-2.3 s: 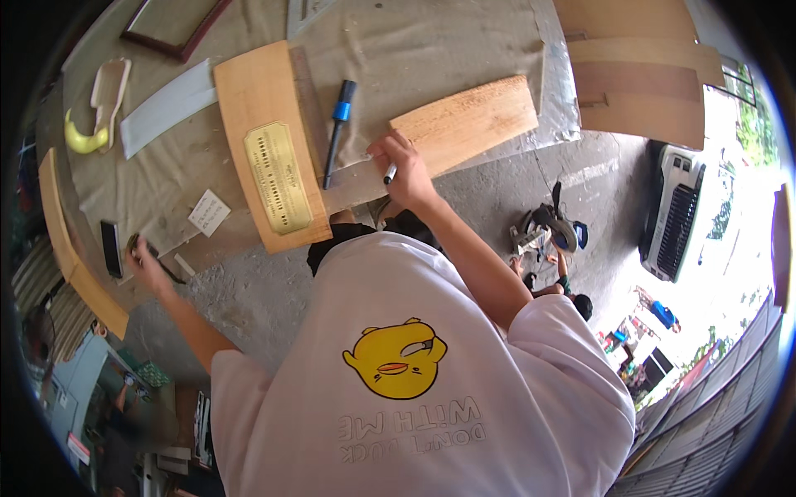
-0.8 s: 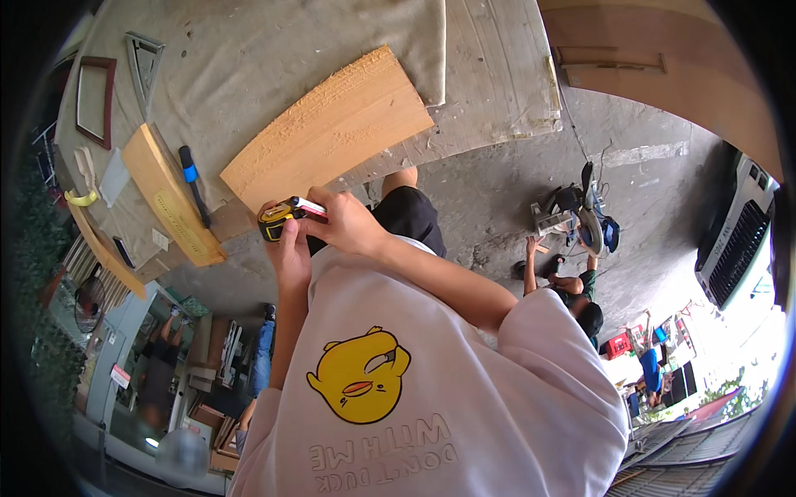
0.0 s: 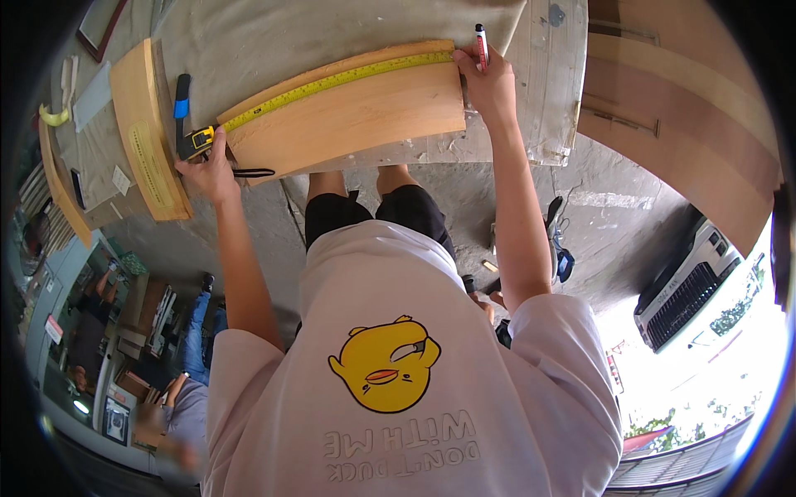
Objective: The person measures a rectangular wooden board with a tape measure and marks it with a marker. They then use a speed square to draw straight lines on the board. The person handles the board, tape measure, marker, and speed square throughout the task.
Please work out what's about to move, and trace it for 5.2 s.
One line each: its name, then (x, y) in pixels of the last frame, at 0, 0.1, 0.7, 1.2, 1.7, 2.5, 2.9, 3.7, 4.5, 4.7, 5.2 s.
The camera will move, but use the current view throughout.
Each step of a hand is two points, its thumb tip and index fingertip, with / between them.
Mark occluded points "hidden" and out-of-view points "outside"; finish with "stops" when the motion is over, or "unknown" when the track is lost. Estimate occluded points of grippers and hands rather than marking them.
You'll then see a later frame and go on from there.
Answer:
yellow and black tape measure: (197, 142) (199, 140) (201, 141) (216, 132) (236, 134) (243, 134) (244, 131) (240, 130) (230, 132) (232, 128) (237, 131)
white marker with black end: (481, 47) (478, 46) (497, 68) (509, 109) (565, 102) (594, 114) (531, 124) (464, 128) (444, 118) stops
left hand: (219, 127)/(189, 139) (221, 125)/(191, 137) (222, 124)/(194, 138) (240, 119)/(214, 124) (260, 119)/(230, 127) (273, 119)/(227, 127) (272, 119)/(227, 125) (268, 115)/(224, 125) (256, 113)/(215, 130) (256, 111)/(222, 128) (259, 114)/(222, 128)
right hand: (455, 53)/(463, 55) (454, 51)/(463, 53) (475, 71)/(473, 69) (487, 113)/(491, 108) (552, 112)/(543, 103) (587, 102)/(584, 106) (515, 108)/(504, 93) (433, 97)/(433, 88) (414, 96)/(414, 91) stops

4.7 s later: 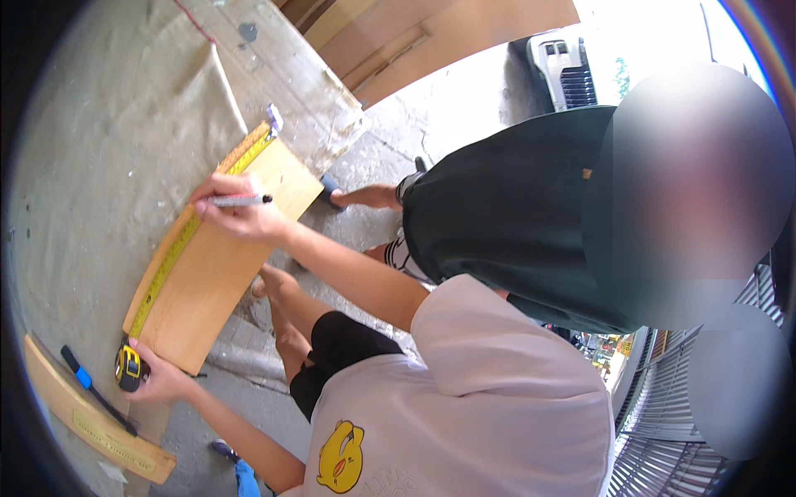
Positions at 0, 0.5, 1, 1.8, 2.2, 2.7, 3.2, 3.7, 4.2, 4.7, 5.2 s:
white marker with black end: (236, 200) (243, 201) (243, 184) (249, 178) (244, 184) (241, 185) (243, 189) (242, 190) (242, 191) (243, 190) (254, 180)
right hand: (198, 209)/(199, 205) (205, 207)/(200, 203) (216, 187)/(211, 178) (221, 190)/(215, 191) (217, 202)/(212, 206) (214, 203)/(212, 208) (216, 203)/(212, 208) (217, 204)/(213, 209) (217, 204)/(213, 210) (218, 204)/(214, 209) (230, 195)/(224, 200)

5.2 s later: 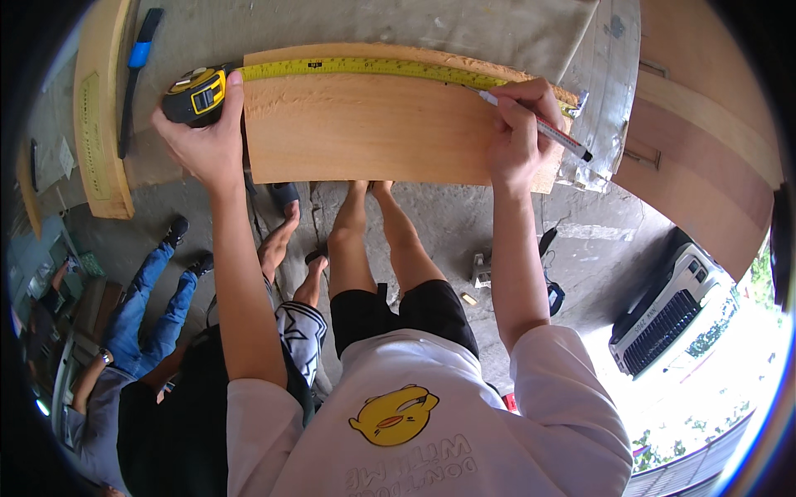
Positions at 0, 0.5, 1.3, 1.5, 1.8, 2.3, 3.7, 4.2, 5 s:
yellow and black tape measure: (195, 97) (206, 174) (206, 170) (206, 171) (205, 171) (206, 171) (175, 230) (202, 72) (196, 52)
white marker with black end: (540, 125) (514, 229) (498, 202) (496, 199) (495, 199) (496, 201) (696, 345) (619, 304) hidden
left hand: (242, 73)/(182, 89) (238, 149)/(190, 160) (241, 149)/(198, 154) (238, 147)/(198, 154) (242, 149)/(197, 155) (240, 148)/(197, 157) (206, 197)/(168, 200) (231, 88)/(192, 55) (82, 177)/(81, 175)
right hand: (505, 105)/(497, 100) (479, 203)/(475, 196) (465, 175)/(462, 174) (462, 172)/(460, 173) (462, 172)/(458, 171) (466, 175)/(462, 173) (727, 326)/(732, 295) (667, 273)/(645, 220) unknown

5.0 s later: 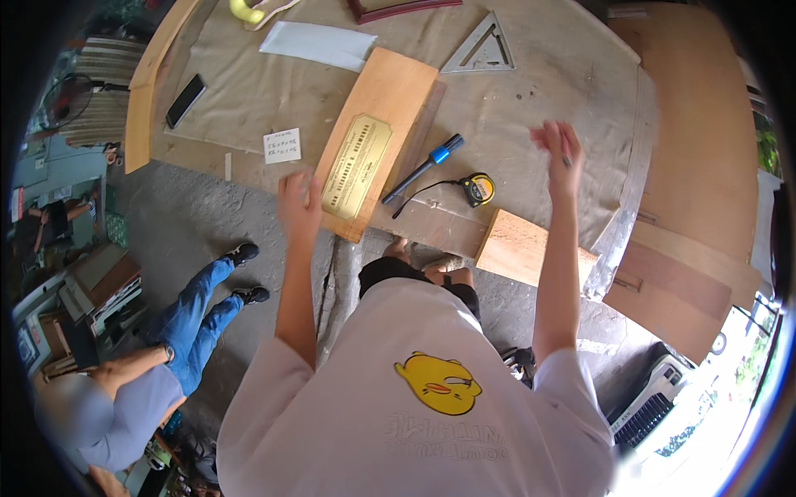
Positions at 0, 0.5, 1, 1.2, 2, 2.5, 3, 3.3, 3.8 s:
white marker with black end: (566, 152) (444, 97) (608, 151) (590, 287) (515, 322) (523, 311) stops
clear plastic ruler: (420, 130) (417, 138) (540, 221) (586, 260) (536, 258) stops
left hand: (316, 181)/(307, 176) (324, 256)/(323, 254) (426, 216)/(426, 209) (516, 235)/(521, 217) (532, 276)/(557, 241) stops
right hand: (552, 125)/(545, 126) (427, 105)/(444, 84) (601, 129)/(611, 136) (587, 264)/(592, 280) (516, 307)/(518, 316) (525, 295)/(527, 292) stops

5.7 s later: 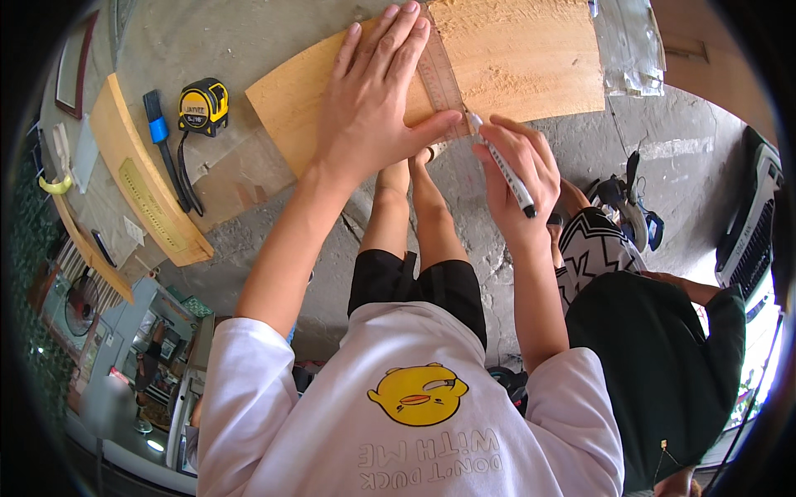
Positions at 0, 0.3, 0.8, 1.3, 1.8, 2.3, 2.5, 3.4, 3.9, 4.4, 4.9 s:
rectangular wooden board: (433, 72) (433, 72) (433, 72) (446, 72) (458, 83) (452, 19) (416, 17) (420, 31) (420, 23) (434, 35) (433, 33)
white marker with black end: (502, 166) (537, 223) (549, 128) (575, 30) (533, 119) outside outside outside outside outside outside
metal speed square: (121, 17) (121, 17) (121, 17) (121, 17) (152, 10) (98, 102) (295, 251) (373, 106) (384, 4) (410, 8) (423, 4)
clear plastic ruler: (442, 77) (441, 76) (485, 44) outside stops
left hand: (463, 118)/(437, 23) (462, 113)/(436, 17) (349, 125)/(308, 81) (133, 71)/(122, 72) outside (135, 162)/(133, 139) (241, 199)/(268, 161) (354, 140)/(325, 137) (380, 33)/outside (406, 26)/outside (395, 25)/outside
right hand: (478, 151)/(485, 129) (511, 189)/(520, 175) (509, 94)/(529, 109) outside (510, 126)/(505, 101) (507, 9)/outside (488, 3)/outside (454, 32)/outside (451, 8)/outside (483, 36)/outside (484, 16)/outside

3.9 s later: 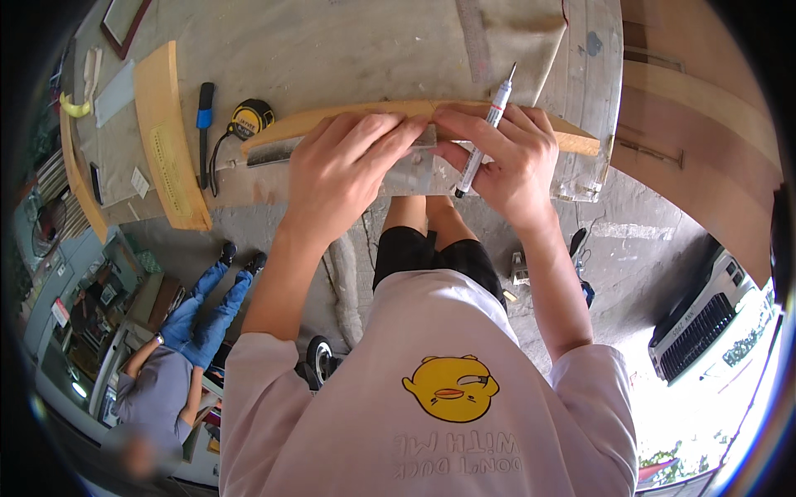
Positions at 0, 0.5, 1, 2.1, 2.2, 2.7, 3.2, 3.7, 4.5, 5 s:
white marker with black end: (486, 133) (496, 153) (494, 146) (493, 125) (495, 124) (498, 133) (496, 132) (497, 131) (508, 132) (481, 201)
metal speed square: (400, 168) (410, 180) (417, 178) (404, 155) (402, 154) (397, 155) stops
left hand: (394, 149)/(417, 120) (409, 153)/(418, 132) (404, 148)/(415, 125) (350, 144)/(386, 125) (347, 139)/(372, 126) (345, 151)/(362, 141) (350, 155)/(366, 144) (353, 152)/(370, 142) (355, 152)/(369, 140) (349, 151)/(355, 145)
right hand: (437, 150)/(450, 123) (449, 168)/(458, 145) (455, 154)/(458, 142) (459, 137)/(460, 119) (458, 138)/(458, 113) (455, 149)/(456, 118) (455, 148)/(454, 116) (456, 146)/(452, 113) (460, 158)/(463, 111) (455, 180)/(473, 161)

